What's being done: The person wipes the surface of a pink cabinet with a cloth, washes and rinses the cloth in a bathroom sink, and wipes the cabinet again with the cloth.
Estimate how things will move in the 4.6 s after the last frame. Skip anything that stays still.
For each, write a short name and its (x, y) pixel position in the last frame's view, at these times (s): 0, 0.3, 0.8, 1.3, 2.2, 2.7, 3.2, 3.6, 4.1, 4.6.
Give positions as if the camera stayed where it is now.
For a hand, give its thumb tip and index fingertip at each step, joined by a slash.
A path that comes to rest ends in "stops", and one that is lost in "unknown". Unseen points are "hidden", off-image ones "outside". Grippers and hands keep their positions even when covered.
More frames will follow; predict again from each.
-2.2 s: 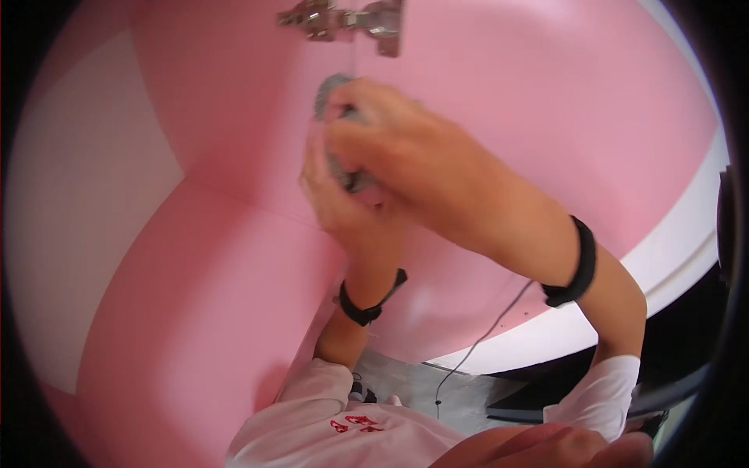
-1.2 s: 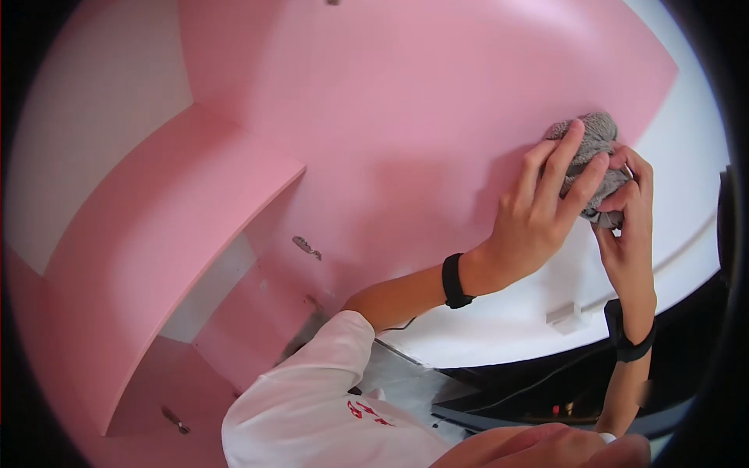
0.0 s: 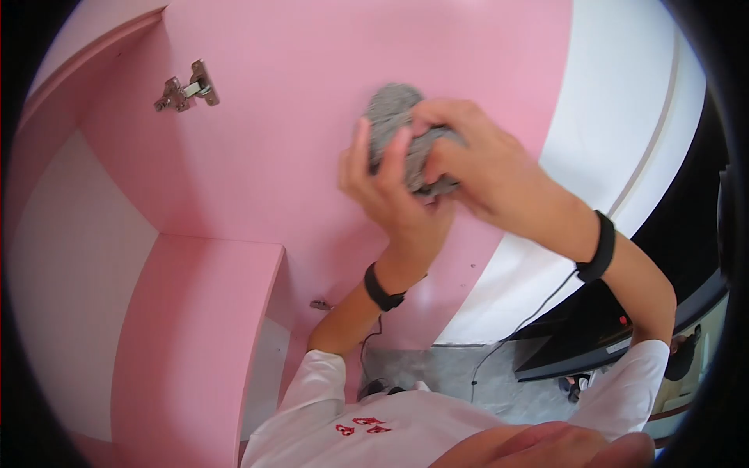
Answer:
gray cloth: (410, 140) (560, 156) (452, 154) (230, 199) (559, 168) (341, 156) (269, 187) (443, 178) (524, 177) (282, 169)
left hand: (433, 155)/(400, 122) (543, 176)/(572, 150) (464, 169)/(452, 143) (292, 190)/(237, 185) (555, 186)/(573, 164) (370, 168)/(326, 151) (314, 182)/(266, 180) (461, 191)/(446, 173) (527, 189)/(531, 180) (325, 174)/(267, 162)
right hand: (447, 177)/(442, 164) (570, 190)/(583, 179) (474, 188)/(482, 170) (260, 223)/(242, 220) (575, 194)/(586, 190) (376, 181)/(359, 172) (298, 210)/(288, 209) (475, 216)/(469, 210) (535, 207)/(543, 202) (320, 194)/(288, 183)

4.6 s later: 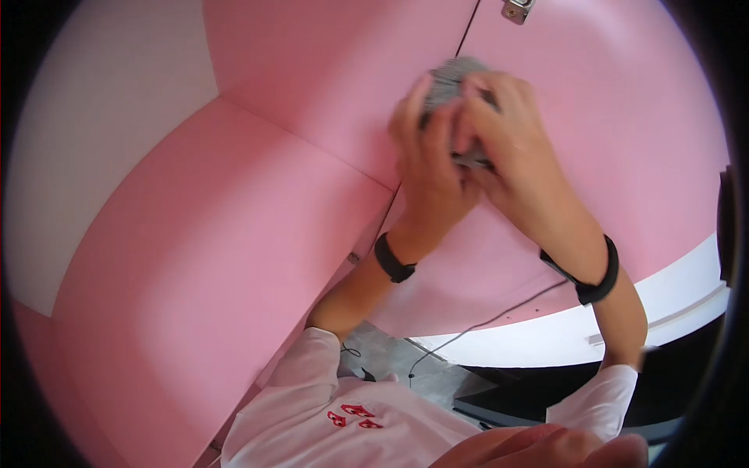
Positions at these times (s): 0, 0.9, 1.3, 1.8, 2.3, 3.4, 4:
gray cloth: (459, 110) (647, 294) (677, 314) (412, 97) (344, 156) hidden hidden
left hand: (486, 140)/(454, 94) (627, 303)/(664, 304) (645, 305)/(684, 297) (457, 126)/(378, 72) (420, 174)/(352, 139) unknown
right hand: (477, 158)/(473, 131) (625, 323)/(641, 328) (640, 321)/(656, 334) (416, 158)/(396, 141) (390, 218)/(376, 212) unknown

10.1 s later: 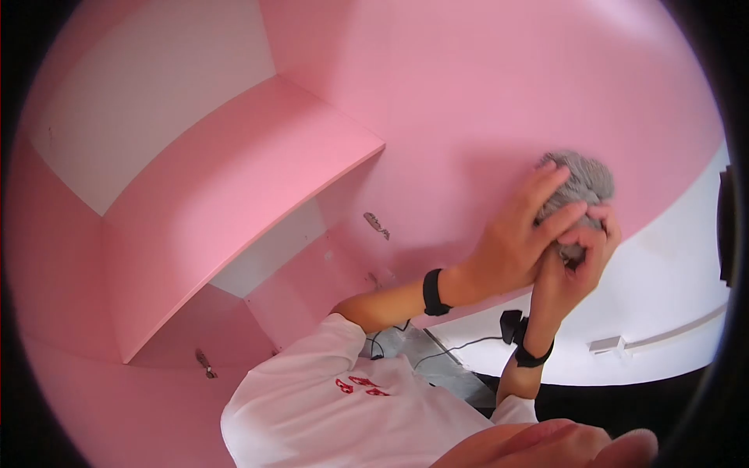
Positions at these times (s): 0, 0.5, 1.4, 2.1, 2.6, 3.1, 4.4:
gray cloth: (573, 201) (379, 78) (610, 259) (425, 92) (451, 116) (601, 260) (541, 171)
left hand: (559, 231)/(576, 198) (394, 103)/(373, 73) (603, 281)/(622, 261) (434, 114)/(415, 80) (467, 143)/(442, 106) (592, 274)/(613, 262) (544, 190)/(550, 165)
right hand: (557, 231)/(563, 233) (374, 106)/(372, 95) (593, 286)/(599, 294) (425, 119)/(415, 110) (441, 141)/(445, 136) (582, 279)/(591, 295) (529, 218)/(534, 203)

